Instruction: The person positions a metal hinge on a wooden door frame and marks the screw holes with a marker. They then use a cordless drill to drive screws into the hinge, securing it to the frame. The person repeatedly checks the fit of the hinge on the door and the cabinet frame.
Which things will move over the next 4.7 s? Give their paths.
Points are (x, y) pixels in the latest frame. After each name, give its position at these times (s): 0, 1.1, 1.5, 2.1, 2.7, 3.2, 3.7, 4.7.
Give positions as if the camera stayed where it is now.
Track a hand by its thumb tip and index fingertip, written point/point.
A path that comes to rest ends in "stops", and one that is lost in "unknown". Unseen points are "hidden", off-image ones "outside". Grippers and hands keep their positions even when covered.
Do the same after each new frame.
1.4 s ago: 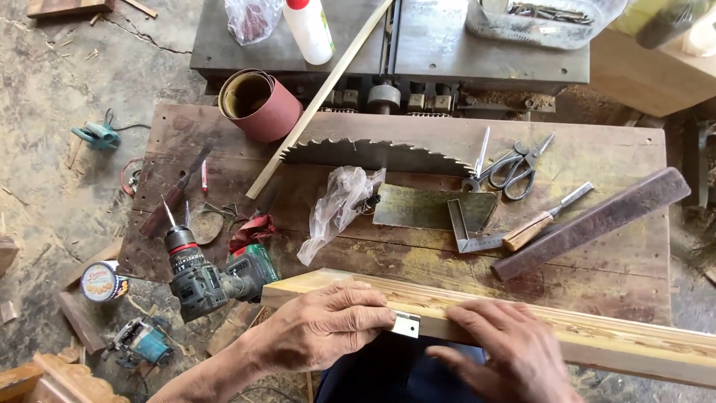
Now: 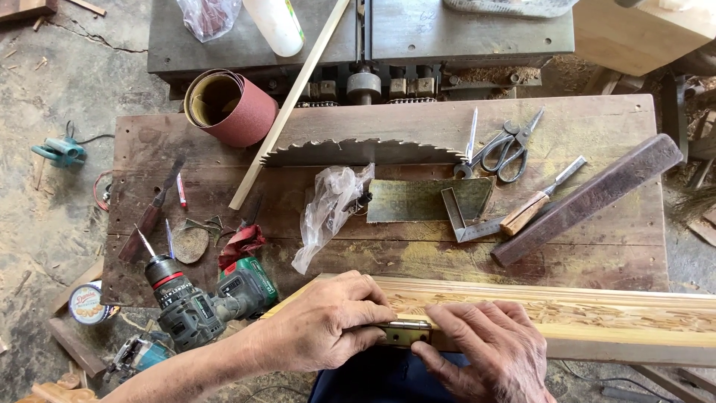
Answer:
left hand: (390, 336)/(397, 319) (386, 329)/(398, 317) (386, 329)/(400, 318) (383, 331)/(414, 316) (384, 329)/(403, 320) (384, 328)/(401, 322) (384, 329)/(402, 321) (384, 318)/(396, 315)

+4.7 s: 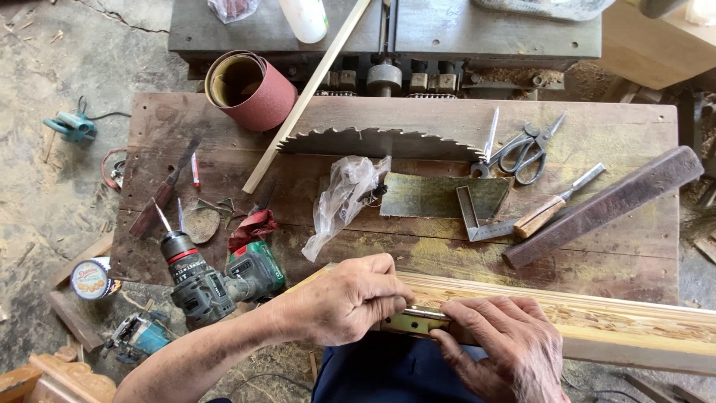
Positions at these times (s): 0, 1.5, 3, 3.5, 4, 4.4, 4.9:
brass metal hinge: (416, 321) (401, 272) (374, 246) stops
carved wooden cabinet door: (559, 320) (551, 321) (556, 326) (538, 325) (482, 314) stops
left hand: (404, 306)/(414, 305) (376, 271)/(388, 272) (384, 319)/(399, 280) outside outside outside (344, 386)/(344, 366)
right hand: (432, 325)/(444, 307) (429, 343)/(454, 290) outside/(646, 360) outside unknown

